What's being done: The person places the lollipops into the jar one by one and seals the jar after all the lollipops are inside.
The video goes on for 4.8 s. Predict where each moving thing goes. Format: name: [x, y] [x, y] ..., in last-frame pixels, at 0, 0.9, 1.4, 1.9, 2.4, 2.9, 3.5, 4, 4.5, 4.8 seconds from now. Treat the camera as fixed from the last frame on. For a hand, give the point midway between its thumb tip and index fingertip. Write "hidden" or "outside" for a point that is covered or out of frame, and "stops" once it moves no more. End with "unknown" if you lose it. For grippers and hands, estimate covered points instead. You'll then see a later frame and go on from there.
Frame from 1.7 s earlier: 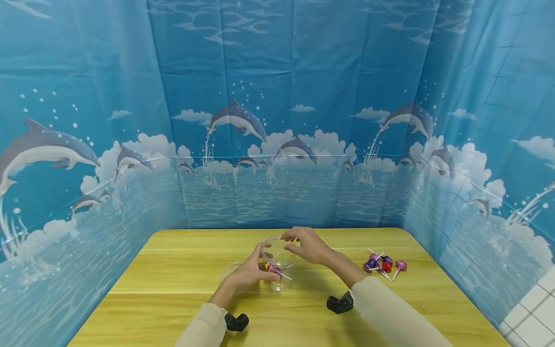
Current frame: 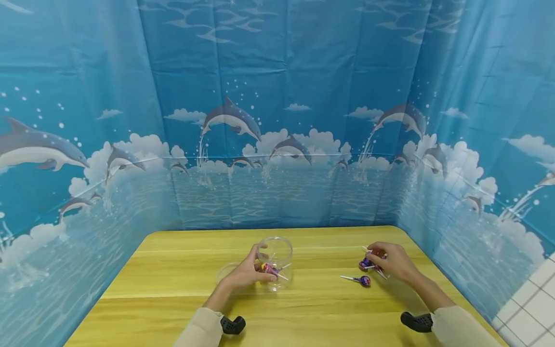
magenta lollipop: hidden [395, 263] [394, 259] [387, 249] [369, 239] [348, 234] [315, 232] [283, 236] [268, 250] [281, 264]
right hand: [374, 253] [397, 274] [410, 273] [405, 263] [387, 253] [366, 245] [336, 241] [306, 243] [287, 247] [282, 246]

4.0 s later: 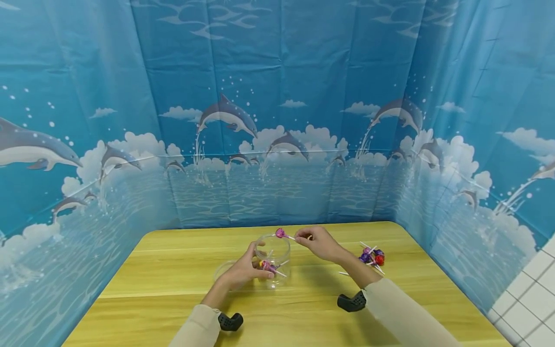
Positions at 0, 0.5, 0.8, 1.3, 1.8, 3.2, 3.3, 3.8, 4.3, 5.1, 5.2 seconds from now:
magenta lollipop: [281, 233] [266, 247] [279, 260] stops
purple lollipop: [361, 276] [361, 276] [361, 276] hidden hidden hidden hidden hidden [340, 261] [321, 245] [316, 242]
right hand: [304, 239] [285, 244] [280, 242] [291, 239] [307, 240] [348, 271] [349, 273] [348, 271] [353, 253] [340, 238] [336, 235]

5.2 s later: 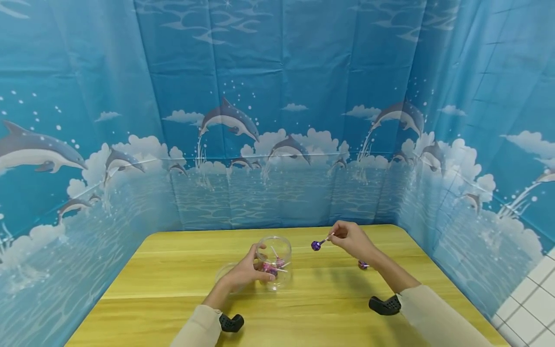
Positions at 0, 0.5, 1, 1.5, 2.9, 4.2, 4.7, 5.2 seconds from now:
purple lollipop: [317, 245] [284, 242] [264, 266] stops
right hand: [337, 238] [304, 233] [276, 253] [273, 256] [319, 243] [376, 264] [375, 266] [383, 255]

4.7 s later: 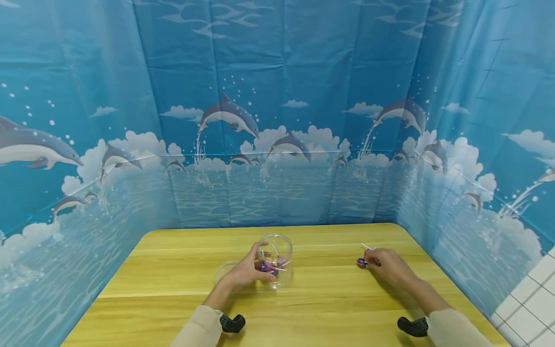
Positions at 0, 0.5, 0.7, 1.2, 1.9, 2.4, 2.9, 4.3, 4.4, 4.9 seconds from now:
red lollipop: hidden [377, 262] [373, 255] [348, 245] [304, 231] [279, 244] [273, 261] [281, 277] stops
right hand: [375, 264] [383, 253] [383, 248] [366, 238] [325, 224] [298, 233] [280, 243] [315, 236] [320, 236] [339, 234]

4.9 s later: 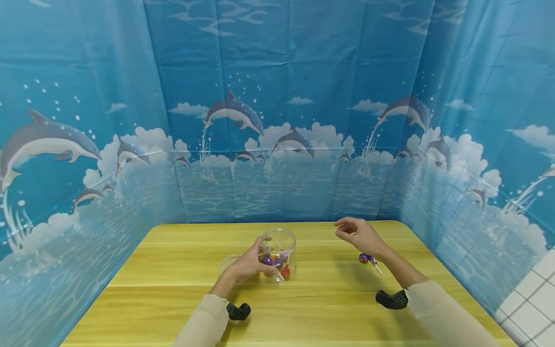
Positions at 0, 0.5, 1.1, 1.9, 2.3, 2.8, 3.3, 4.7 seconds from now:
purple lollipop: [371, 254] [371, 254] [371, 254] [371, 254] [371, 256] [359, 242] [332, 234] [278, 264]
right hand: [343, 230] [364, 231] [385, 254] [390, 266] [394, 262] [382, 247] [355, 236] [294, 249]

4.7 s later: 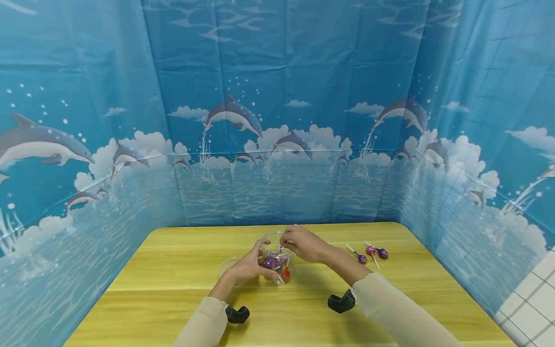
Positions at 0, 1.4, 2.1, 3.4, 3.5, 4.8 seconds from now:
dark purple lollipop: [382, 254] [382, 254] [382, 254] hidden hidden [357, 235]
right hand: [291, 247] [323, 234] [355, 230] [373, 241] [373, 241] [369, 222]

